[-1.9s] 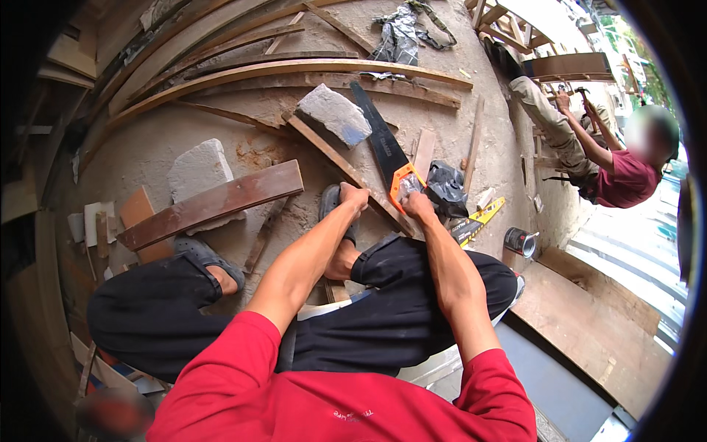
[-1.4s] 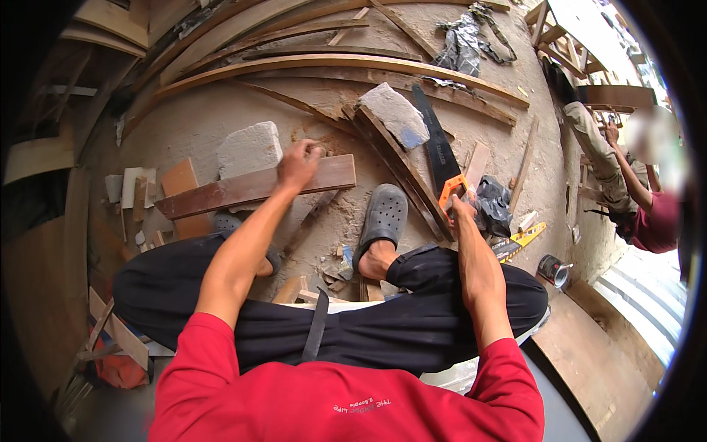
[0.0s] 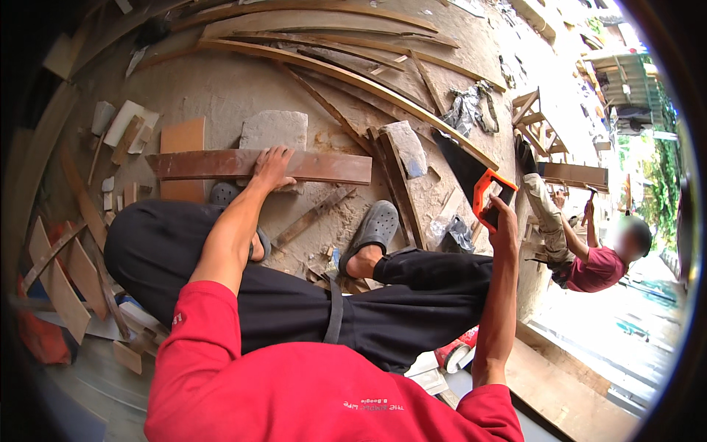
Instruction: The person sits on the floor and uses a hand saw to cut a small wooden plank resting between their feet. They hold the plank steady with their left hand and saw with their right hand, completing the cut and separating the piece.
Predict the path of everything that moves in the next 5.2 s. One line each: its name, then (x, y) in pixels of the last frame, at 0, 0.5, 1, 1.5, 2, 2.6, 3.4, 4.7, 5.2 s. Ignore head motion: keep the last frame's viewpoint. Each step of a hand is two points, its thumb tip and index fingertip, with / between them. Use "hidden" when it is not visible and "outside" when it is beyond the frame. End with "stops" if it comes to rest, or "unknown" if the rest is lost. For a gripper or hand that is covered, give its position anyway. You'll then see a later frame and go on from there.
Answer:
hand saw with orange handle: (473, 177) (455, 159) (468, 119) (483, 127) (488, 119) (469, 98) (476, 124) (494, 138) (448, 103)
reddish-brown wooden plank: (261, 166) (269, 167) (276, 158) (288, 159) (292, 157) (287, 157) (287, 157) (300, 163) (287, 156)
left hand: (293, 182)/(292, 150) (297, 175)/(285, 147) (284, 133)/(262, 105) (305, 150)/(287, 118) (325, 162)/(325, 132) (323, 112)/(315, 92) (333, 123)/(310, 98) (350, 180)/(357, 135) (332, 158)/(327, 118)
right hand: (493, 197)/(491, 200) (475, 173)/(462, 173) (469, 137)/(465, 133) (481, 144)/(477, 141) (487, 137)/(483, 135) (468, 117)/(466, 115) (480, 156)/(475, 149) (493, 164)/(491, 162) (451, 132)/(452, 131)

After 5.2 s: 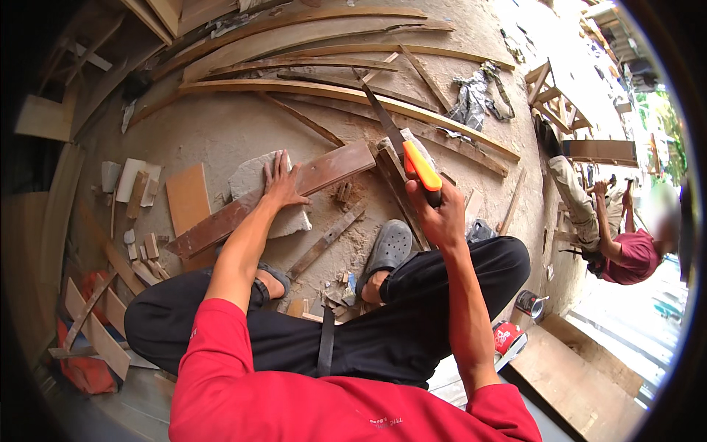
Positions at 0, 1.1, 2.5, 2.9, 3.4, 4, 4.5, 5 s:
hand saw with orange handle: (402, 141) (460, 172) (359, 200) (360, 201) (358, 201) (363, 201) (377, 205) (362, 231)
left hand: (309, 205)/(297, 162) (325, 235)/(316, 188) (297, 193)/(289, 189) (298, 192)/(290, 189) (299, 193)/(288, 192) (306, 192)/(293, 190) (319, 195)/(303, 183) (295, 208)/(280, 191)
right hand: (408, 184)/(414, 177) (472, 207)/(472, 197) (400, 175)/(409, 190) (400, 175)/(407, 191) (399, 177)/(404, 190) (404, 177)/(408, 190) (419, 183)/(421, 194) (412, 211)/(417, 228)

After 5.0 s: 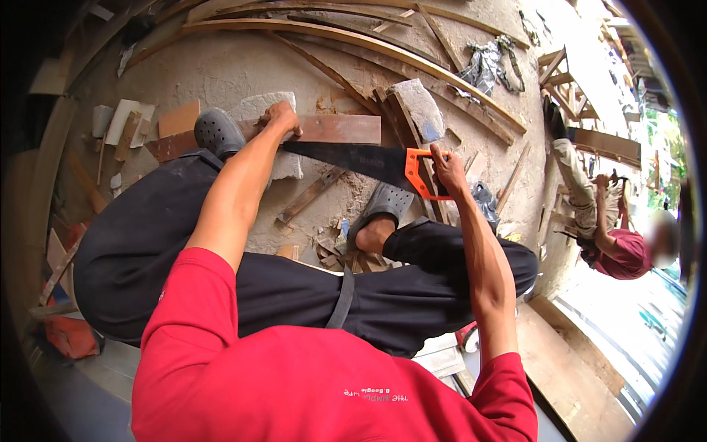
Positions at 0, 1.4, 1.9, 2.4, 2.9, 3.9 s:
hand saw with orange handle: (376, 162) (290, 144) (296, 153) (347, 143) (408, 142) (359, 210)
reddish-brown wooden plank: (268, 130) (256, 135) (259, 134) (261, 136) (277, 128) (256, 160)
left hand: (300, 133)/(285, 115) (282, 135)/(265, 109) (283, 134)/(269, 112) (285, 152)/(278, 115) (308, 142)/(300, 107) (284, 172)/(273, 139)
right hand: (434, 145)/(436, 166) (290, 179)/(297, 183) (297, 190)/(303, 197) (355, 177)/(349, 190) (411, 184)/(411, 194) (355, 256)/(362, 252)

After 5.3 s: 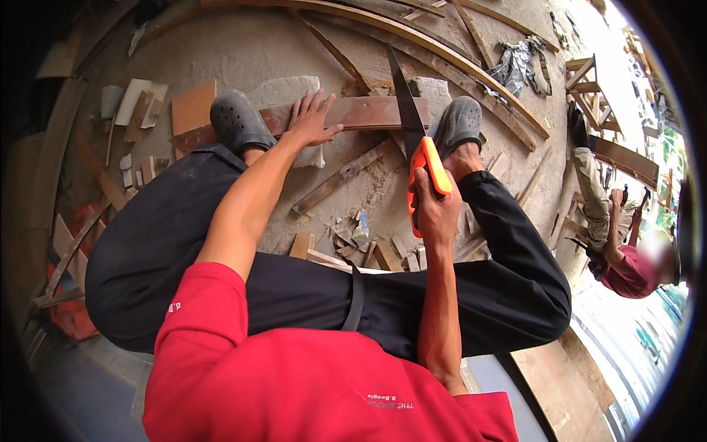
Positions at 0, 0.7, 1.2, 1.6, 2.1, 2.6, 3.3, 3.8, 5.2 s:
hand saw with orange handle: (413, 127) (375, 131) (418, 121) (440, 102) (446, 112) (414, 101) (410, 127) (368, 134) (359, 146)
thin tapered wooden stick: (335, 52) (335, 52) (335, 52) (349, 49) (327, 45) outside hidden hidden hidden
left hand: (340, 126)/(331, 95) (342, 107)/(333, 98) (355, 96)/(346, 90) (374, 51)/(365, 60) (355, 48)/(329, 49) outside (342, 80)/(335, 75) (348, 101)/(341, 98) (347, 104)/(339, 98)
right hand: (419, 169)/(420, 180) (378, 169)/(384, 186) (421, 159)/(420, 176) (442, 140)/(440, 154) (448, 154)/(444, 167) (422, 149)/(419, 166) (408, 173)/(410, 188) (368, 171)/(376, 184) (358, 184)/(365, 198)

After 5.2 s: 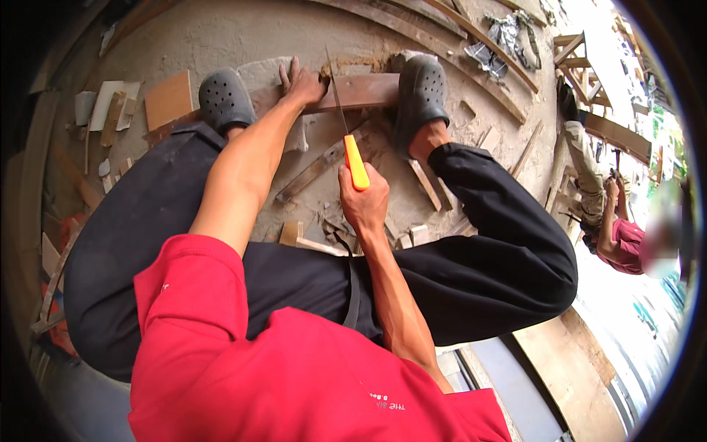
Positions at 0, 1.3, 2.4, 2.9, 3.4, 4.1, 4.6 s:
hand saw with orange handle: (344, 124) (346, 113) (330, 131) (331, 133) (325, 106) (331, 104) (326, 92)
left hand: (326, 79)/(316, 73) (318, 84)/(313, 75) (308, 124)/(301, 80) (304, 121)/(300, 77) (298, 120)/(297, 80) (301, 113)/(300, 77) (299, 110)/(297, 72)
right hand: (346, 168)/(355, 183) (350, 159)/(356, 172) (334, 181)/(339, 191) (336, 185)/(341, 199) (332, 160)/(340, 173) (336, 161)/(343, 173) (333, 147)/(338, 159)

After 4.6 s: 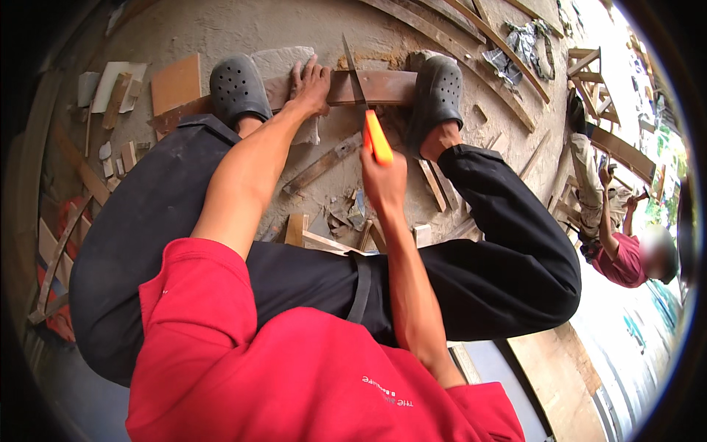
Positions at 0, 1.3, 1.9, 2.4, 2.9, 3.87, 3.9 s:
hand saw with orange handle: (362, 99) (372, 89) (373, 102) (371, 148) (363, 103) (374, 159) (372, 145)
reddish-brown wooden plank: (294, 90) (298, 87) (299, 95) (292, 102) (293, 86) (298, 103) (300, 98)
right hand: (366, 157)/(368, 169) (374, 149)/(375, 162) (376, 167)/(379, 180) (369, 190)/(373, 200) (366, 163)/(366, 173) (370, 196)/(374, 202) (371, 181)/(375, 189)

